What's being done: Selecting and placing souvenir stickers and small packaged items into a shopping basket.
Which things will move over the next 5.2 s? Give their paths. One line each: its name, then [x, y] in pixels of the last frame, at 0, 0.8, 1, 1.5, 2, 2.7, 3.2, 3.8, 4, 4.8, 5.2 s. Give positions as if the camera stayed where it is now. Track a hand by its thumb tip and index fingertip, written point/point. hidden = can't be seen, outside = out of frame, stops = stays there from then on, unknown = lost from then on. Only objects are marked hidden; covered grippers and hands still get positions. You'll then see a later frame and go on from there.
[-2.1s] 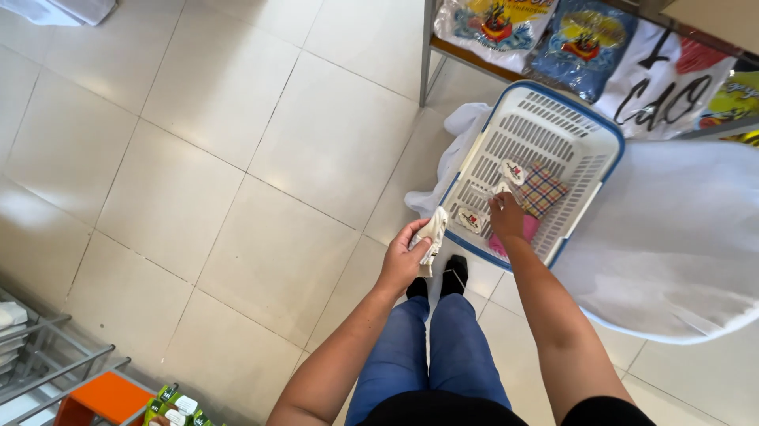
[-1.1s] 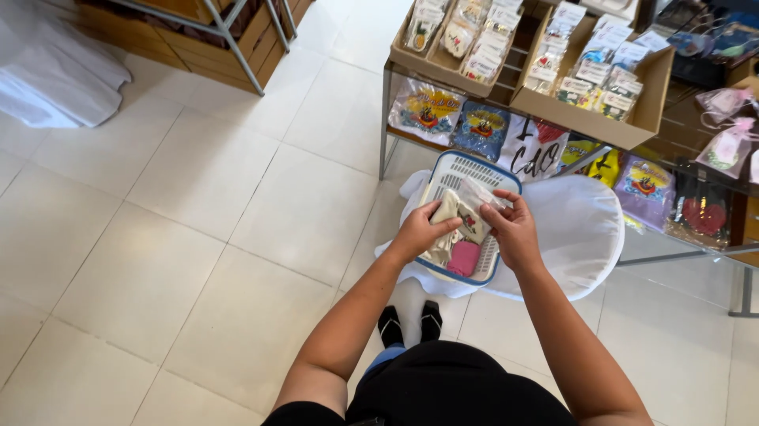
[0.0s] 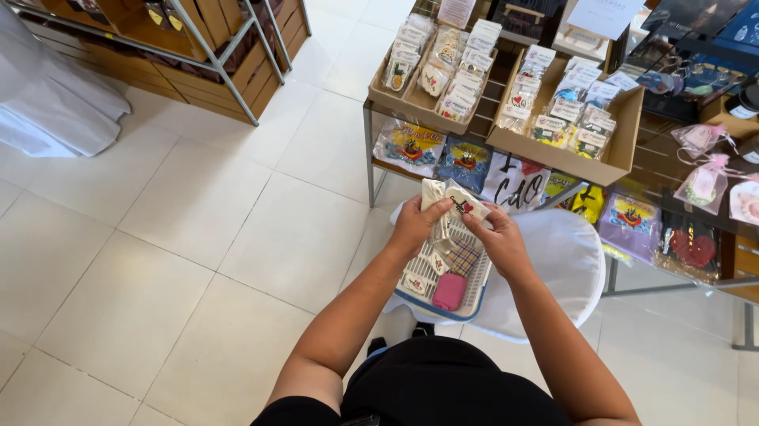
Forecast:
cream wiping cloth: [433, 199] [498, 157] [524, 153] [437, 127] [395, 94] [396, 75] [394, 82] [429, 213] [431, 234] [424, 258] [429, 250]
bagged oval heart souvenir: [465, 206] [509, 175] [512, 179] [466, 142] [440, 104] [433, 92] stops
bagged oval heart souvenir: hidden [436, 265] [436, 265] [436, 265] [436, 265] [436, 265] [436, 265] hidden hidden [440, 260] [459, 255]
left hand: [454, 203]/[446, 200] [481, 170]/[498, 154] [504, 169]/[520, 158] [432, 136]/[431, 120] [392, 101]/[393, 90] [393, 80]/[395, 70] [390, 89]/[392, 79] [429, 219]/[421, 204] [431, 239]/[425, 225] [423, 262]/[420, 250] [428, 256]/[425, 241]
right hand: [464, 217]/[469, 211] [515, 187]/[514, 178] [513, 183]/[514, 175] [474, 153]/[482, 144] [439, 113]/[451, 109] [432, 105]/[440, 104] [438, 87]/[437, 76] [468, 240]/[471, 233] [459, 259]/[461, 254] [449, 264]/[452, 265] [462, 259]/[468, 251]

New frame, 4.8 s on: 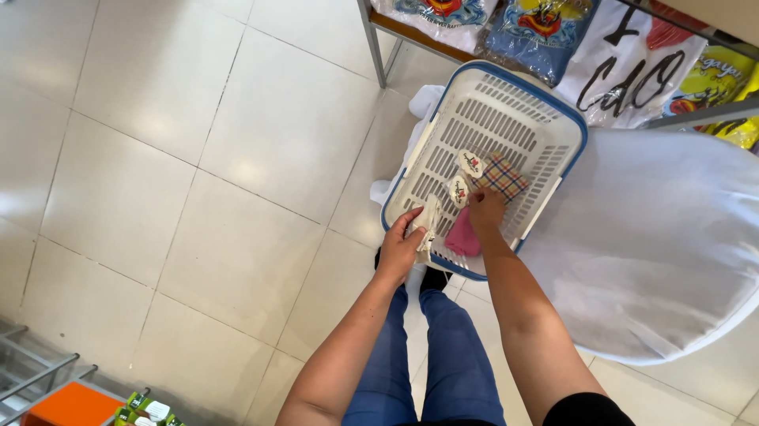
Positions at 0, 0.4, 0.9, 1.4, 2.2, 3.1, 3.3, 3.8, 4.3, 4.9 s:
cream wiping cloth: [426, 222] [427, 235] [452, 273] [480, 339] [424, 339] [395, 358] [423, 349] outside [515, 314] [393, 251]
bagged oval heart souvenir: [459, 191] [483, 210] [496, 293] [523, 334] [477, 393] [454, 371] [483, 369] [622, 307] [527, 307] [422, 299]
bagged oval heart souvenir: hidden hidden hidden hidden hidden hidden hidden [570, 312] [509, 320] [422, 316]
left hand: [423, 231]/[421, 208] [424, 248]/[422, 219] [442, 294]/[442, 250] [489, 371]/[477, 318] [451, 380]/[422, 302] [450, 405]/[389, 319] [467, 394]/[414, 313] outside/[456, 413] [475, 330]/[509, 313] [368, 271]/[382, 230]
right hand: [471, 196]/[476, 196] [488, 214]/[499, 200] [528, 291]/[531, 292] [561, 333]/[565, 329] [501, 383]/[528, 377] [488, 383]/[462, 376] [500, 384]/[477, 363] [623, 315]/[606, 302] [543, 311]/[535, 306] [439, 303]/[442, 292]

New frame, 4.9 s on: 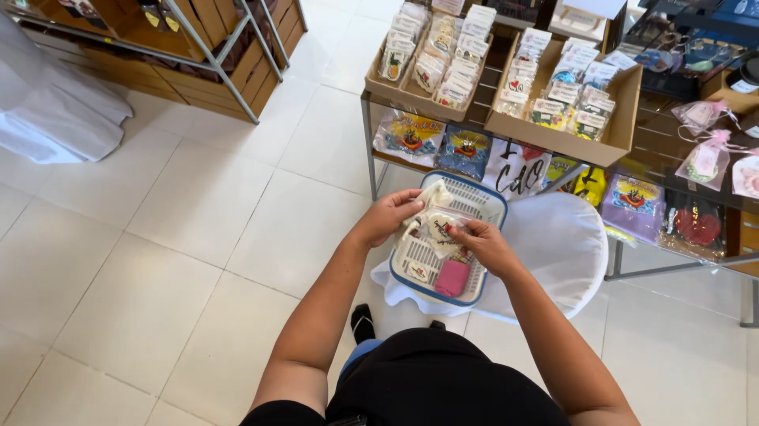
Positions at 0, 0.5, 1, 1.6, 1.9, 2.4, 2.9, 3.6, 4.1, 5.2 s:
cream wiping cloth: [429, 198] [373, 195] [407, 150] [415, 113] [409, 78] [406, 55] [410, 42] [416, 62] [418, 64] [456, 156]
bagged oval heart souvenir: [442, 227] [420, 201] [425, 186] [430, 138] [424, 111] [422, 94] [427, 84] [431, 95] [431, 92] [434, 89]
bagged oval heart souvenir: [442, 245] [411, 223] [424, 203] [436, 168] [433, 135] [424, 114] [427, 113] [430, 112] [430, 104] [458, 157]
left hand: [420, 203]/[422, 194] [367, 194]/[375, 182] [398, 164]/[415, 152] [417, 126]/[415, 126] [409, 95]/[408, 93] [407, 67]/[407, 68] [411, 54]/[413, 54] [418, 74]/[417, 75] [419, 78]/[418, 77] [442, 160]/[458, 154]
right hand: [450, 231]/[451, 232] [419, 206]/[419, 214] [428, 187]/[434, 199] [435, 150]/[439, 149] [431, 115]/[434, 115] [424, 97]/[431, 94] [431, 83]/[432, 75] [433, 93]/[437, 95] [436, 84]/[444, 87] [475, 160]/[471, 156]

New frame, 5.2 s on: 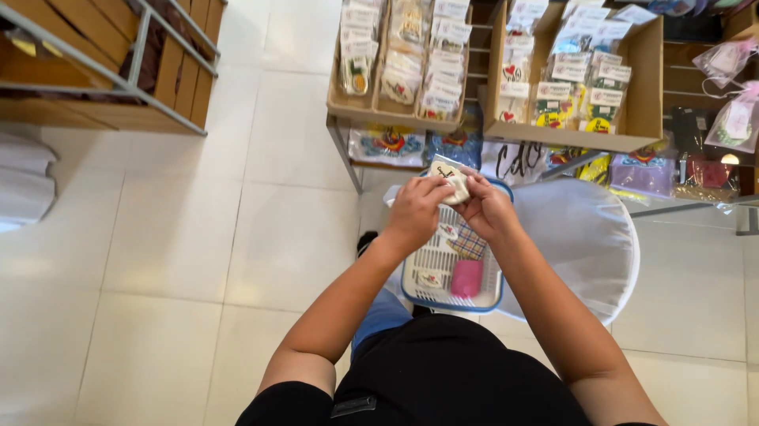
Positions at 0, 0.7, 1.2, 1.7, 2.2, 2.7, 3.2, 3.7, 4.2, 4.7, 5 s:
cream wiping cloth: [453, 194] [387, 261] [419, 333] [395, 283] [429, 221] [377, 124] [350, 93] [347, 120] [417, 258] [418, 292] [411, 299]
bagged oval heart souvenir: [449, 174] [439, 260] [396, 323] [439, 283] [461, 191] [402, 113] [388, 88] [380, 90] stops
left hand: [436, 202]/[455, 191] [384, 277]/[386, 255] [403, 311]/[401, 298] [388, 282]/[382, 272] [430, 234]/[431, 208] [376, 142]/[379, 118] [350, 113]/[357, 86] [351, 145]/[352, 118] [417, 258]/[401, 244] [421, 295]/[408, 281] [412, 301]/[401, 288]
right hand: [471, 176]/[465, 169] [458, 247]/[450, 242] [407, 316]/[407, 303] [447, 277]/[449, 262] [468, 189]/[466, 176] [414, 117]/[418, 114] [400, 100]/[404, 96] [406, 86]/[405, 70] [459, 249]/[454, 241] [446, 290]/[444, 281] [426, 286]/[430, 269]

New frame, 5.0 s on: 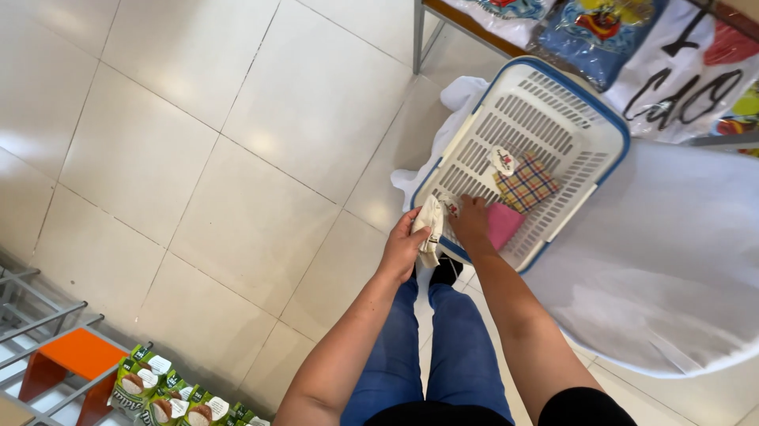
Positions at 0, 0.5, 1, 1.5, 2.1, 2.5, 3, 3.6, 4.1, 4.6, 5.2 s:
cream wiping cloth: [429, 225] [408, 221] [453, 245] [477, 292] [528, 191] [519, 209] outside outside outside outside [485, 175]
bagged oval heart souvenir: [448, 204] [453, 196] [481, 205] [503, 238] [577, 207] [571, 157] outside outside outside outside outside
left hand: [429, 229]/[421, 207] [411, 228]/[404, 203] [444, 273]/[467, 254] [444, 311]/[490, 300] [507, 207]/[512, 153] [539, 183]/[543, 134] outside outside outside outside [489, 186]/[481, 148]
right hand: [450, 216]/[463, 199] [448, 205]/[458, 203] [469, 236]/[465, 224] [519, 273]/[520, 249] [602, 241]/[612, 214] [587, 182]/[598, 160] outside outside outside outside [546, 209]/[550, 193]

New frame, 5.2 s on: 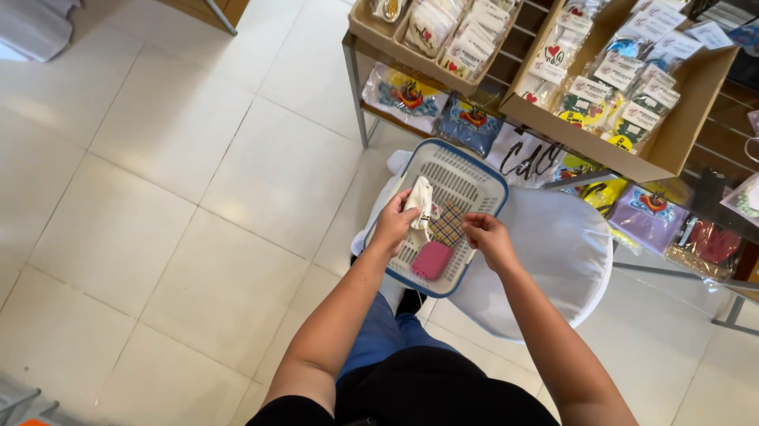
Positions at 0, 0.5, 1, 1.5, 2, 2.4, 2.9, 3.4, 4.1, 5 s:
cream wiping cloth: [419, 205] [416, 228] [405, 226] [400, 236] [404, 226] [433, 252] [470, 264] [372, 204] [368, 226] [365, 22]
bagged oval heart souvenir: [435, 211] [435, 211] [435, 211] [438, 204] [428, 223] [445, 225] [456, 227] [403, 218] [360, 201] [438, 46]
left hand: [421, 211]/[415, 189] [417, 234]/[410, 216] [409, 229]/[404, 215] [400, 240]/[396, 223] [401, 238]/[405, 221] [421, 267]/[437, 251] [456, 285]/[480, 271] [364, 207]/[367, 183] [371, 210]/[379, 188] [358, 47]/[376, 13]
right hand: [462, 226]/[465, 217] [451, 227]/[457, 221] [440, 201]/[457, 193] [434, 208]/[446, 204] [422, 231]/[431, 222] [442, 240]/[440, 230] [466, 249]/[466, 243] [420, 223]/[420, 211] [374, 209]/[383, 195] [445, 65]/[456, 59]

